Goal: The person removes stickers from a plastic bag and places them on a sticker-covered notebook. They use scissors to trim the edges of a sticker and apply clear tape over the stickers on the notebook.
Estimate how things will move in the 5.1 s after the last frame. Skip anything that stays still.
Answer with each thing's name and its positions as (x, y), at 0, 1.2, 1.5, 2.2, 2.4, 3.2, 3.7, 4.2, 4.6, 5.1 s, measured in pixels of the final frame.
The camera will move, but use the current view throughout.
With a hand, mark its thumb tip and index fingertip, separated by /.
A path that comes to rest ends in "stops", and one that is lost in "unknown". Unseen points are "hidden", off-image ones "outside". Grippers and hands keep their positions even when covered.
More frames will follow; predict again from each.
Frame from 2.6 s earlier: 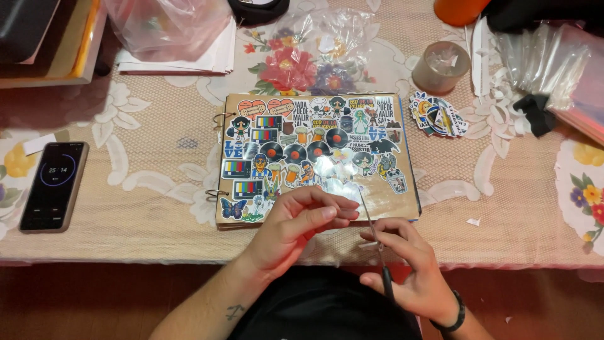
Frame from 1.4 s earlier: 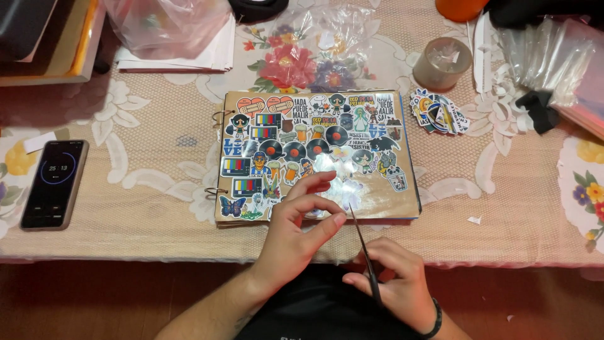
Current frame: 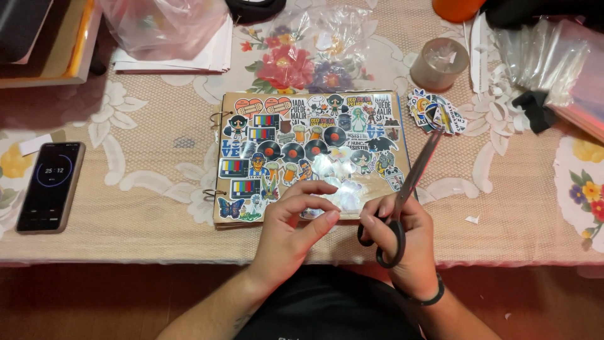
black-handled scissors: (398, 206) (438, 216) (438, 236) (367, 252) (366, 248) (383, 259) (381, 256) (480, 191) (481, 171) (481, 171)
strip of clear tape: (348, 214) (301, 204) (321, 205) (352, 210) (351, 208) (338, 216) (341, 218) hidden hidden hidden
left hand: (337, 216)/(338, 212) (295, 207)/(295, 204) (313, 205)/(314, 205) (346, 210)/(343, 215) (345, 208)/(343, 214) (344, 218)/(341, 166) (347, 218)/(341, 175) (244, 153)/(209, 111) (275, 106)/(257, 67) (270, 108)/(251, 74)
right hand: (363, 218)/(384, 219) (453, 207)/(440, 209) (440, 241)/(449, 245) (338, 271)/(360, 264) (337, 269)/(362, 262) (434, 273)/(396, 289) (425, 269)/(391, 282) (487, 218)/(491, 190) (429, 121)/(428, 111) (443, 109)/(449, 103)

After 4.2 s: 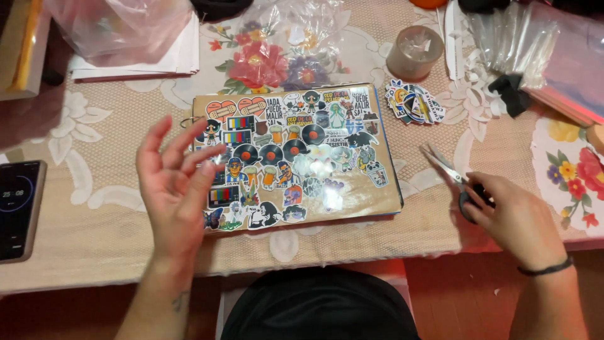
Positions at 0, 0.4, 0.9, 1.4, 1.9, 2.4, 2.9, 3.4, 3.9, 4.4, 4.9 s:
black-handled scissors: (461, 181) (459, 163) stops
yellow and gray character sticker: (365, 159) (365, 159) (365, 159) (365, 159) (365, 159) (365, 159) (365, 159) (365, 159) (368, 158) (341, 141) (318, 173)
round blue NASA stickers: hidden hidden (446, 94) (452, 94) (458, 94) stops
black and gold shield sticker: hidden hidden hidden (443, 101) (440, 102) (430, 100) stops
Chevrolet logo sticker: hidden hidden (445, 127) (433, 143) stops
left hand: (212, 165)/(169, 122) (243, 111)/(220, 70) (240, 113)/(215, 78) (242, 112)/(216, 78) (242, 113)/(217, 77) (241, 113)/(219, 78) (240, 113)/(220, 80) (244, 116)/(229, 89) (247, 119)/(240, 94) (290, 177)/(287, 121) (312, 218)/(305, 171)
right hand: (469, 207)/(472, 178) (406, 114)/(405, 103) (421, 99)/(426, 93) (450, 88)/(453, 74) (447, 90)/(459, 67) (439, 102)/(435, 86) (455, 88)/(459, 81) (377, 162)/(395, 153) (366, 170)/(377, 146) (350, 135)/(349, 125) (320, 165)/(321, 168)

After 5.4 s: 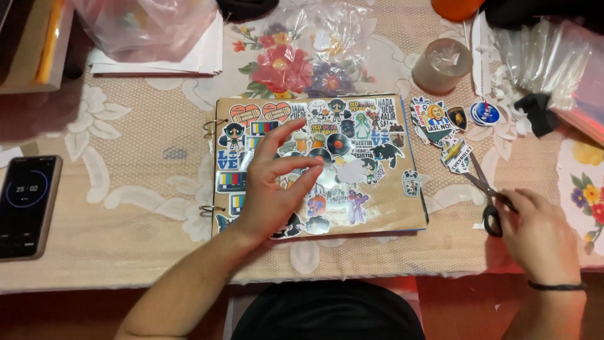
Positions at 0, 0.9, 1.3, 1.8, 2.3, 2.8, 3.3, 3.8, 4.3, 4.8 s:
black-handled scissors: (491, 192) (522, 230) (349, 221) (347, 215) (342, 216) (342, 214) (342, 215) (342, 213) (403, 195) (474, 204)
yellow and gray character sticker: (350, 171) (346, 176) (341, 173) (340, 173) (342, 172) (342, 171) (345, 171) (344, 171) (346, 172) (359, 182)
strip of clear tape: (330, 166) (330, 169) (323, 165) (320, 162) (317, 160) (318, 158) (318, 156) (319, 158) (332, 159) hidden
left hand: (319, 168)/(323, 162) (321, 169)/(324, 167) (313, 166)/(316, 162) (310, 163)/(312, 159) (310, 162)/(310, 160) (312, 162)/(312, 160) (310, 159)/(311, 157) (313, 162)/(313, 159) (319, 162)/(329, 156) (318, 182)/(352, 166)
right hand: (500, 206)/(503, 197) (483, 245)/(506, 222) (324, 249)/(349, 239) (322, 239)/(344, 234) (315, 238)/(339, 234) (316, 238)/(338, 233) (316, 238)/(337, 233) (317, 238)/(339, 233) (370, 211)/(386, 208) (443, 206)/(459, 210)

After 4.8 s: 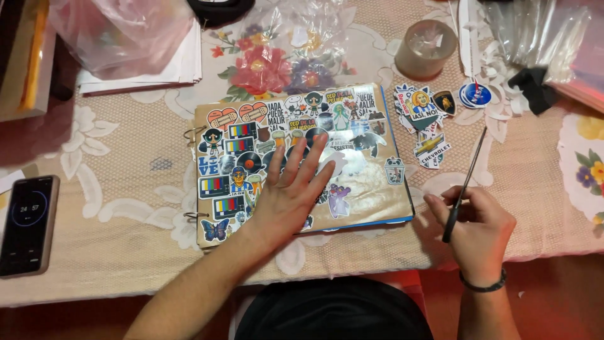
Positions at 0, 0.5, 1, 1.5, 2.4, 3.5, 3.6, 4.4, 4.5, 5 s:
black-handled scissors: (462, 194) (399, 189) (375, 178) (374, 180) (361, 178) (393, 152) (405, 149) (349, 185) (347, 185) (343, 185)
yellow and gray character sticker: (329, 181) (340, 190) (332, 188) (329, 182) (317, 189) (325, 196) (322, 191) (328, 216) stops
left hand: (298, 182)/(330, 164) (327, 198)/(337, 187) (319, 187)/(331, 183) (314, 179)/(322, 173) (315, 187)/(312, 185) (320, 198)/(315, 191) (321, 196)/(315, 189) (298, 214)/(297, 206) (304, 230)/(302, 222) (327, 244)/(324, 215)
right hand: (430, 198)/(447, 201) (364, 204)/(381, 198) (350, 188)/(359, 184) (341, 189)/(356, 188) (325, 195)/(341, 192) (356, 176)/(372, 170) (367, 178)/(385, 170) (337, 208)/(345, 200) stops

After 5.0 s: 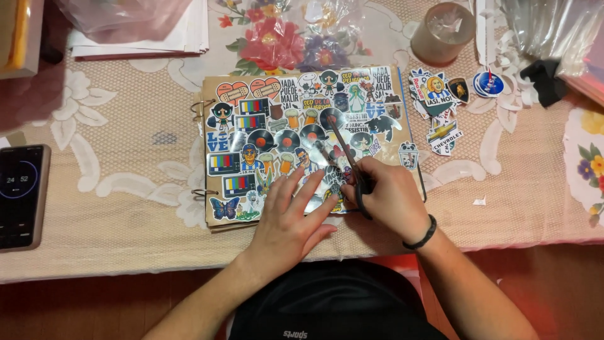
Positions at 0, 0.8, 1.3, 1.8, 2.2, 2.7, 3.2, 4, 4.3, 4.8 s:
black-handled scissors: (353, 168) (406, 204) (404, 248) (407, 256) (403, 252) (410, 262) (505, 172) (488, 171) stops
panda sticker: (409, 156) (409, 156) (409, 156) (409, 156) (409, 156) (409, 156) (409, 156) (398, 160) (395, 157) (402, 160)
left hand: (338, 226)/(336, 197) (304, 201)/(308, 153) (366, 217)/(376, 201) (359, 195)/(372, 205) (368, 208)/(374, 200) (364, 215)/(370, 214) (344, 200)/(358, 186) (336, 208)/(347, 195) (353, 214)/(361, 191) (347, 212)/(353, 194)
right hand: (346, 191)/(357, 183) (375, 230)/(389, 222) (440, 287)/(413, 274) (442, 292)/(412, 278) (425, 285)/(402, 271) (437, 303)/(409, 293) (501, 193)/(510, 166) (407, 166)/(413, 157) (393, 168)/(399, 146) (402, 169)/(410, 155)

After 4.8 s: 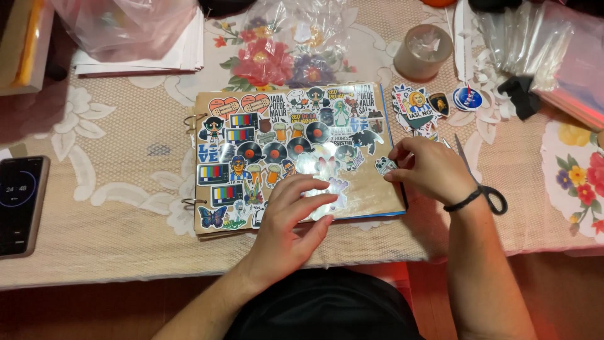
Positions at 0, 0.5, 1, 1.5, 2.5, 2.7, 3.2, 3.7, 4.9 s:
panda sticker: (387, 168) (360, 222) (355, 229) (340, 237) (280, 193) (273, 195) (353, 149) (356, 174) (338, 198)
left hand: (331, 216)/(336, 199) (339, 230)/(350, 213) (342, 229)/(350, 219) (335, 235)/(342, 224) (252, 207)/(248, 198) (251, 209)/(247, 198) (251, 212)/(250, 203) (337, 209)/(334, 191) (294, 236)/(293, 164)
right hand: (387, 177)/(395, 164) (388, 230)/(371, 226) (372, 247)/(357, 234) (350, 253)/(346, 242) (293, 194)/(292, 165) (284, 196)/(280, 165) (367, 147)/(366, 133) (363, 171)/(364, 162) (339, 197)/(338, 187)

